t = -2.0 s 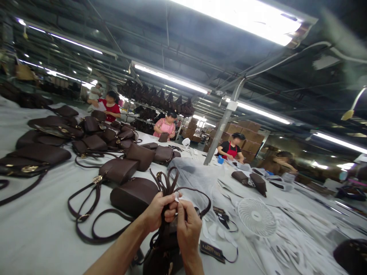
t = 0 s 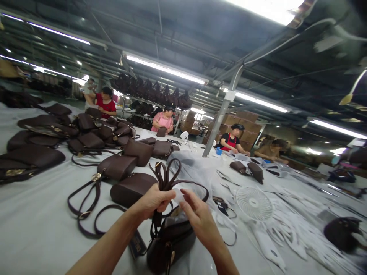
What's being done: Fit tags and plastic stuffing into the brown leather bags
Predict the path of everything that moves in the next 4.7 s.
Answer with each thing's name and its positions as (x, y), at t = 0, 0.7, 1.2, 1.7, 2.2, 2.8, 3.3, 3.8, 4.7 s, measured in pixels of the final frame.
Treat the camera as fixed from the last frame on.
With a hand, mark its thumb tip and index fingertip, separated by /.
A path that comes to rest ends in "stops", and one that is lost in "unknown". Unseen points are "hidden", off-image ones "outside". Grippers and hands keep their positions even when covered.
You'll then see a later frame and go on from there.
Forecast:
brown leather bag with shoulder strap: (171, 243) (167, 237) (165, 228) (166, 234) (171, 233) (172, 230) (173, 228) (168, 221) (177, 214)
white tie strip: (178, 196) (184, 226) (183, 222) (182, 201) (179, 204) (182, 195) (187, 185) (180, 176) (181, 189)
left hand: (178, 194)/(166, 199) (177, 213)/(176, 210) (174, 181)/(171, 191) (177, 185)/(180, 191) (177, 188)/(179, 190) (178, 195)/(180, 199) (185, 198)/(182, 194) (178, 188)/(171, 192) (178, 230)/(176, 236)
right hand: (183, 203)/(180, 199) (176, 192)/(174, 193) unknown

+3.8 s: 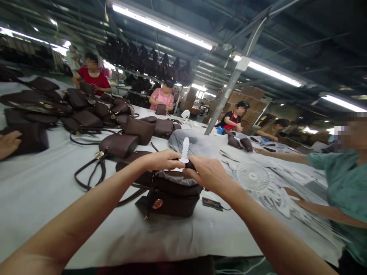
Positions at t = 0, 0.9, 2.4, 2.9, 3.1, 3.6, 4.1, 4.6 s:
brown leather bag with shoulder strap: (175, 195) (183, 188) hidden hidden (177, 194) (178, 198) (182, 198) (182, 195)
white tie strip: (185, 153) (186, 165) hidden hidden hidden hidden hidden hidden
left hand: (183, 165)/(177, 168) (184, 202)/(183, 206) unknown
right hand: (184, 171)/(188, 163) (188, 173)/(184, 175) unknown

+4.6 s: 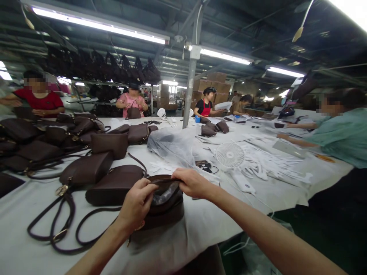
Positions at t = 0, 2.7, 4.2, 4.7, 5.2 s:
brown leather bag with shoulder strap: (161, 206) (163, 207) hidden hidden (169, 207)
left hand: (152, 189)/(160, 189) (147, 178)/(151, 176) unknown
right hand: (182, 184)/(172, 184) (176, 200)/(174, 190) unknown

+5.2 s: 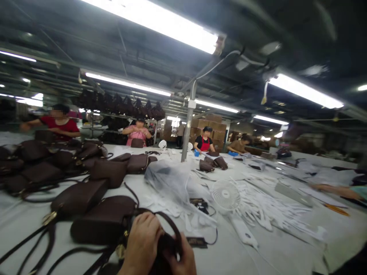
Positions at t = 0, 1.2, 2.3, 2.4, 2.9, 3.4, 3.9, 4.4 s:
brown leather bag with shoulder strap: (158, 246) (161, 246) (155, 245) (155, 245) (160, 243) (160, 244) (160, 241) (161, 237)
left hand: (157, 230)/(161, 238) (154, 261)/(162, 240) (148, 253)/(150, 259) (149, 251)/(150, 258) (153, 238)/(154, 244) (155, 236)/(161, 234) (154, 234)/(155, 225) (155, 235)/(157, 227)
right hand: (164, 249)/(167, 241) (173, 247)/(175, 235) (162, 233)/(162, 232) (160, 231)/(158, 216) (162, 231)/(157, 226) (160, 224)/(158, 227) (161, 225)/(159, 227) (169, 229)/(170, 223)

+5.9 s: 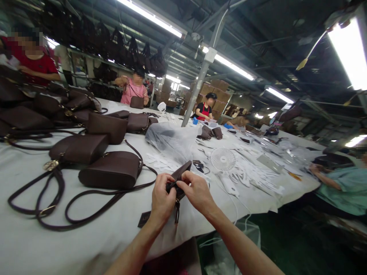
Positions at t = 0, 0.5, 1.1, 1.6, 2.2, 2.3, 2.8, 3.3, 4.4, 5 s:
brown leather bag with shoulder strap: (177, 189) (181, 187) (179, 186) (174, 183) (182, 185) (181, 185) (168, 183) (159, 191) (165, 197) (170, 200)
left hand: (171, 189)/(174, 184) (173, 183)/(175, 180) (178, 196)/(178, 183) (174, 193)/(174, 182) (177, 193)/(180, 180) (175, 191)/(179, 178) (164, 186)/(172, 180) (165, 199)/(165, 184) (159, 195)/(168, 186) (160, 192)/(166, 185)
right hand: (178, 183)/(184, 187) (188, 182)/(187, 179) (184, 172)/(186, 181) (181, 172)/(183, 180) (182, 177)/(184, 185) (183, 176)/(185, 184) (172, 174)/(173, 182) (161, 183)/(165, 194) (168, 184)/(170, 195) (166, 188)/(165, 187)

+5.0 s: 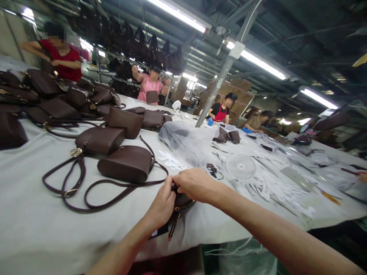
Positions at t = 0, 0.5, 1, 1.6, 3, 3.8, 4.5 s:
brown leather bag with shoulder strap: (181, 202) (185, 200) (188, 200) (188, 200) (175, 207) (178, 206) (172, 213)
left hand: (172, 193)/(179, 186) (173, 192)/(181, 186) (179, 194)/(185, 187) (180, 193)/(185, 188) (172, 202)/(180, 188) (173, 201)/(179, 189) (171, 226)/(176, 198)
right hand: (178, 189)/(177, 187) (186, 174)/(186, 177) (192, 189)/(192, 191) (193, 187)/(190, 187) (185, 193)/(185, 192) (180, 196)/(180, 195) (175, 200)/(175, 200)

